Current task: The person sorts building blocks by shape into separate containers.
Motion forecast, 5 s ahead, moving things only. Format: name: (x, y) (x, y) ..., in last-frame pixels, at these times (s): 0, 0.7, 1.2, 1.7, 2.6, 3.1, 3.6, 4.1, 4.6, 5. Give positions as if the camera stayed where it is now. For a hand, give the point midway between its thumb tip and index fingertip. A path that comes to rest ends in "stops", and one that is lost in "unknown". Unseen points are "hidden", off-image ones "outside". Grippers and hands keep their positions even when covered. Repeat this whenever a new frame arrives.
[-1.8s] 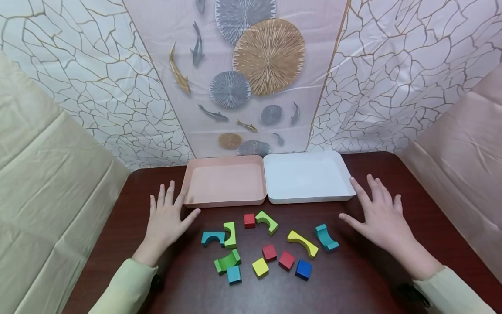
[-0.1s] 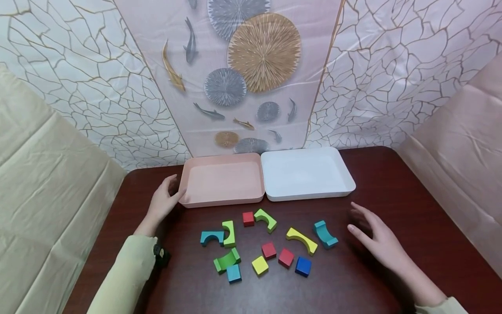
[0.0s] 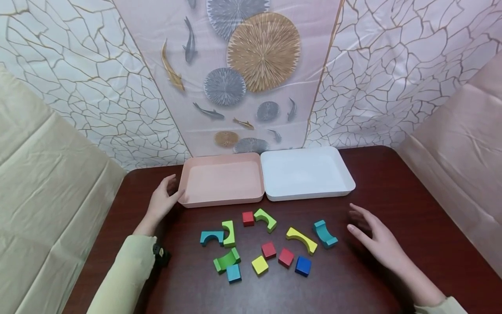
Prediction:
teal arch block: (325, 235) (325, 235) (325, 235) (325, 234) (323, 232) (323, 226) (318, 217) (307, 207) (295, 199) (285, 193)
right hand: (352, 214) (344, 223) (337, 235) (334, 238) (333, 236) (334, 230) (328, 219) (318, 209) (306, 199) (296, 193)

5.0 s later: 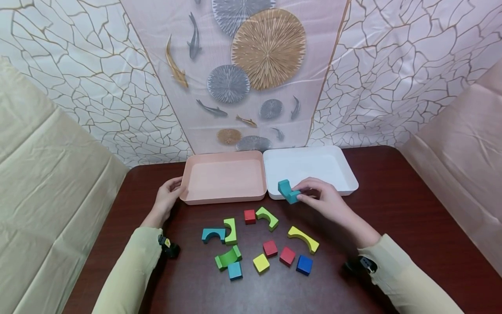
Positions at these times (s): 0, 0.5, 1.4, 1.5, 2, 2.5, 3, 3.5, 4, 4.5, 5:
teal arch block: (288, 192) (275, 182) (261, 179) (259, 179) (254, 180) (253, 183) stops
right hand: (299, 192) (285, 181) (270, 179) (269, 179) (264, 181) (262, 183) stops

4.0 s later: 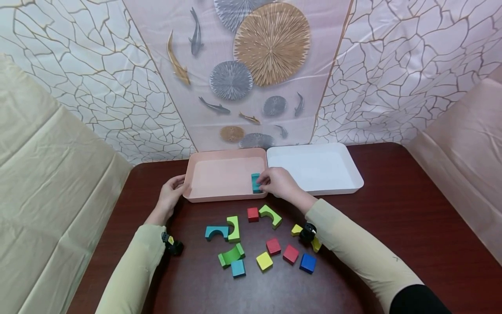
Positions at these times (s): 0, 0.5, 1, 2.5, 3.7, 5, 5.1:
right hand: (264, 185) (263, 184) (264, 183) (287, 190) (302, 212) (308, 223) (307, 224)

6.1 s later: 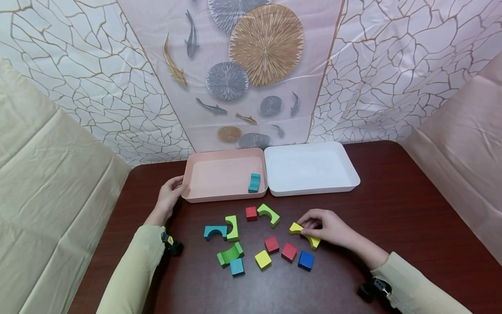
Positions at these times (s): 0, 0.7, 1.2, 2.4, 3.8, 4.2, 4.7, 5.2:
yellow arch block: (305, 234) (306, 233) (306, 233) (293, 217) (270, 191) (265, 184) (258, 181) (252, 179)
right hand: (304, 227) (305, 227) (305, 227) (293, 210) (272, 185) (267, 179) (260, 176) (254, 173)

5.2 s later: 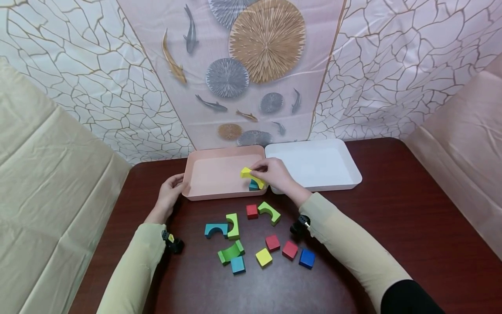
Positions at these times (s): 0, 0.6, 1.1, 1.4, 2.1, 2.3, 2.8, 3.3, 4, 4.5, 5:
yellow arch block: (253, 177) (244, 177) (242, 183) (242, 185) (238, 187) stops
right hand: (255, 171) (246, 172) (243, 178) (243, 181) (244, 178) (245, 178) (248, 177) (253, 177) (262, 179) (267, 185) (271, 192)

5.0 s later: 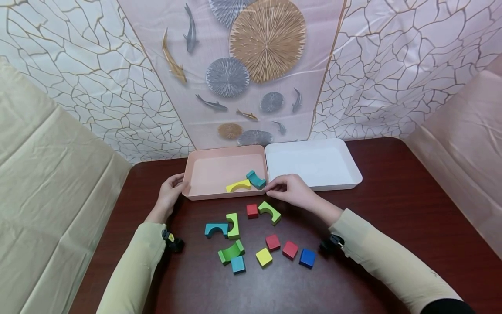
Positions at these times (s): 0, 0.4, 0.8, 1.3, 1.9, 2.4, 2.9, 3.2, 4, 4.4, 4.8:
right hand: (271, 192) (276, 196) (277, 200) (280, 207) (280, 211) (280, 216) (280, 216) (279, 215) (278, 215) (279, 213) (280, 211)

